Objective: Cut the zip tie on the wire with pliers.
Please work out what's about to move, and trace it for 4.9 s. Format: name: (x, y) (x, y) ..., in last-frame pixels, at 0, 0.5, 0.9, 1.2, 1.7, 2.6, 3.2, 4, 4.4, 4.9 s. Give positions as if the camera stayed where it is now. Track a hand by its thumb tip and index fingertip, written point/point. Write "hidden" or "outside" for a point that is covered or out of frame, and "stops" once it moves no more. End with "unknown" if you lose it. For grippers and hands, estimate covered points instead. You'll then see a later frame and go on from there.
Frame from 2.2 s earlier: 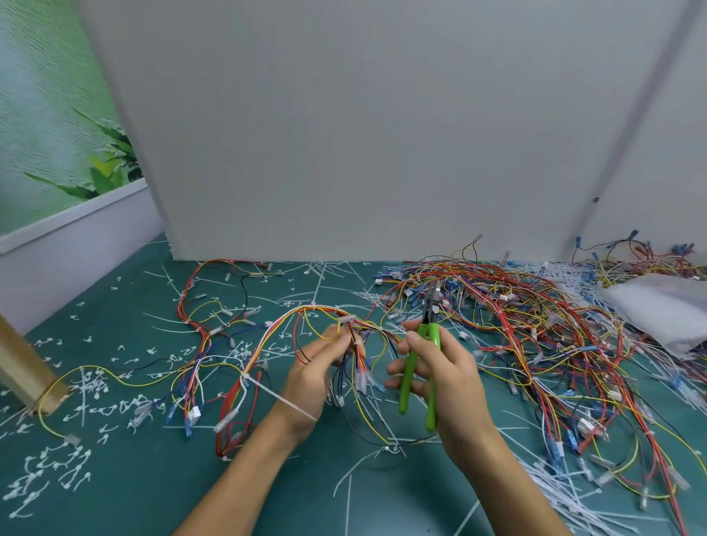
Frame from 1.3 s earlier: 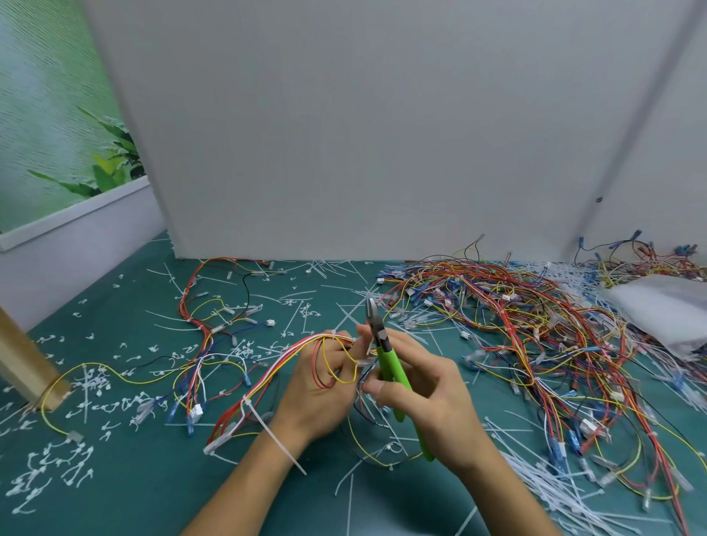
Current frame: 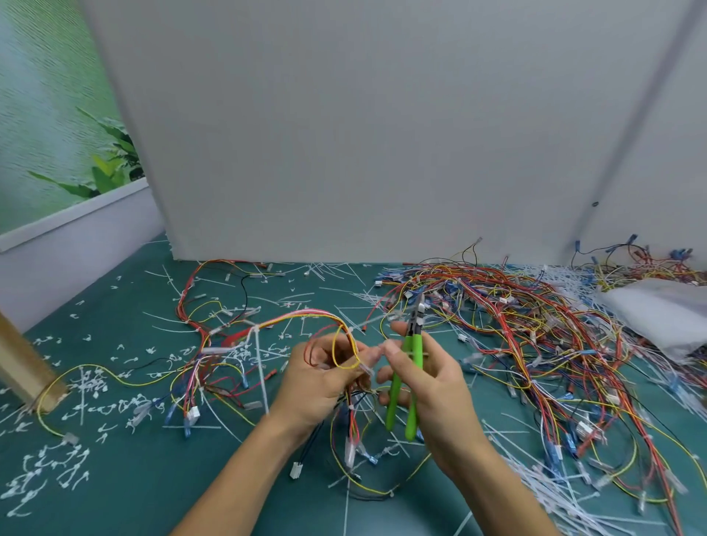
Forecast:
green-handled pliers: (413, 347) (422, 344) (423, 344) (429, 339) (440, 359) (374, 369) (371, 365) (378, 367) (377, 365) (372, 367)
multicolored wire harness with zip ties: (337, 327) (342, 332) (343, 342) (346, 340) (358, 316) (332, 316) (336, 314) (350, 314) stops
left hand: (380, 353)/(372, 360) (384, 358)/(377, 362) (388, 370)/(370, 368) (389, 367)/(370, 364) (364, 346)/(363, 341) (331, 324)/(330, 328) (336, 326)/(333, 328) (348, 334)/(348, 334) stops
right hand: (380, 345)/(387, 329) (387, 351)/(396, 333) (390, 352)/(397, 340) (395, 348)/(402, 339) (435, 331)/(423, 340) (374, 410)/(359, 347) (362, 405)/(357, 347) (362, 379)/(353, 379) (370, 373)/(350, 361) (360, 373)/(350, 386)

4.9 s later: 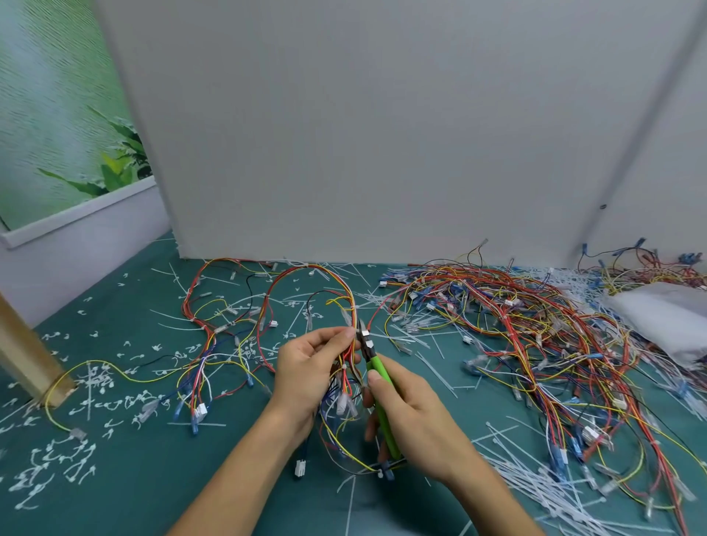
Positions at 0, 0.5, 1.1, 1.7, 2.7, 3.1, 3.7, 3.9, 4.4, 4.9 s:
right hand: (365, 373)/(355, 386) (362, 376)/(352, 363) (360, 382)/(348, 372) (364, 373)/(353, 378) (365, 373)/(367, 394) (359, 377)/(364, 394) (362, 372)/(363, 394) (365, 369)/(371, 399) (361, 373)/(372, 399) (362, 371)/(357, 373)

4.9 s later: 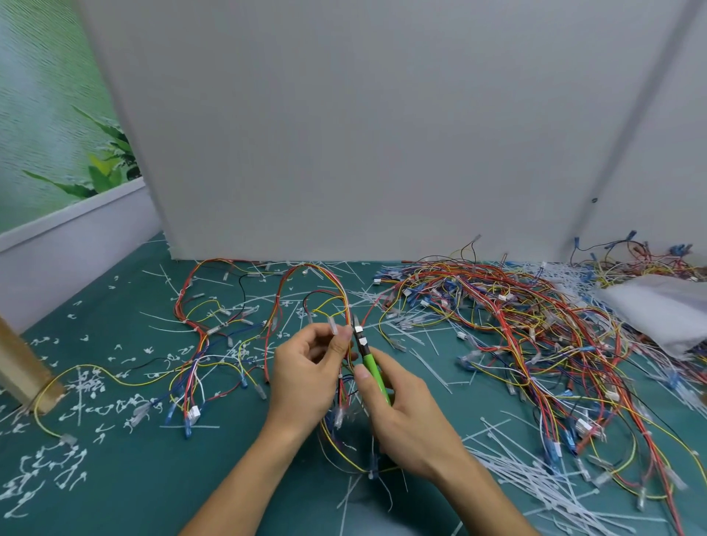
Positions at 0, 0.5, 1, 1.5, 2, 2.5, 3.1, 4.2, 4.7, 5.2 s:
left hand: (347, 329)/(349, 331) (349, 332)/(350, 339) (350, 334)/(353, 338) (352, 334)/(354, 335) (353, 337)/(354, 341) (354, 336)/(355, 341) (355, 338)/(357, 344) (353, 338)/(354, 342) stops
right hand: (356, 369)/(350, 371) (365, 360)/(370, 395) (360, 364)/(371, 395) (356, 367)/(366, 398) (351, 372)/(362, 394) (354, 371)/(358, 390) (366, 365)/(365, 386) (364, 365)/(365, 391) (365, 363)/(364, 387) (363, 364)/(368, 394)

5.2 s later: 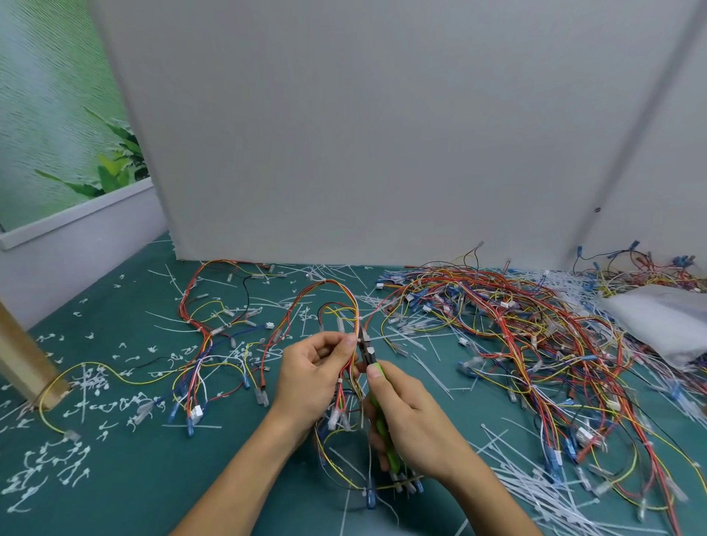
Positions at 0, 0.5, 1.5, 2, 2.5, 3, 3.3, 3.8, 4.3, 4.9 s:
green-handled pliers: (373, 365) (371, 363) (373, 364) (375, 364) (375, 366) (375, 368) (376, 366) (378, 367) (381, 372) (378, 379)
right hand: (366, 367)/(370, 398) (367, 364)/(370, 396) (364, 368)/(365, 394) (366, 367)/(371, 397) (365, 367)/(370, 394) (366, 366)/(370, 396) (370, 367)/(365, 386) (369, 369)/(366, 389) (364, 372)/(373, 388) (354, 392)/(360, 392)

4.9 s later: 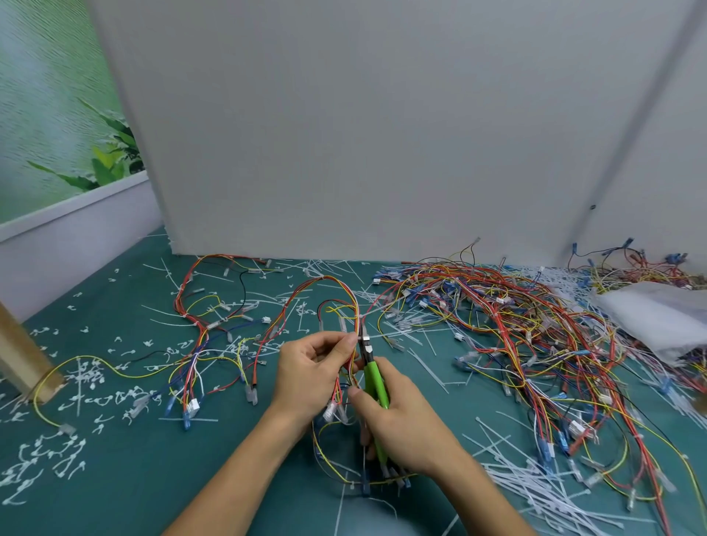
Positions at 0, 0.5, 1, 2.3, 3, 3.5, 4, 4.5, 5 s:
right hand: (351, 385)/(357, 385) (357, 378)/(355, 368) (357, 379)/(357, 375) (360, 372)/(364, 383) (356, 368)/(355, 373) (362, 365)/(362, 364) (365, 368)/(362, 375) (365, 366)/(364, 380) (365, 367)/(365, 384)

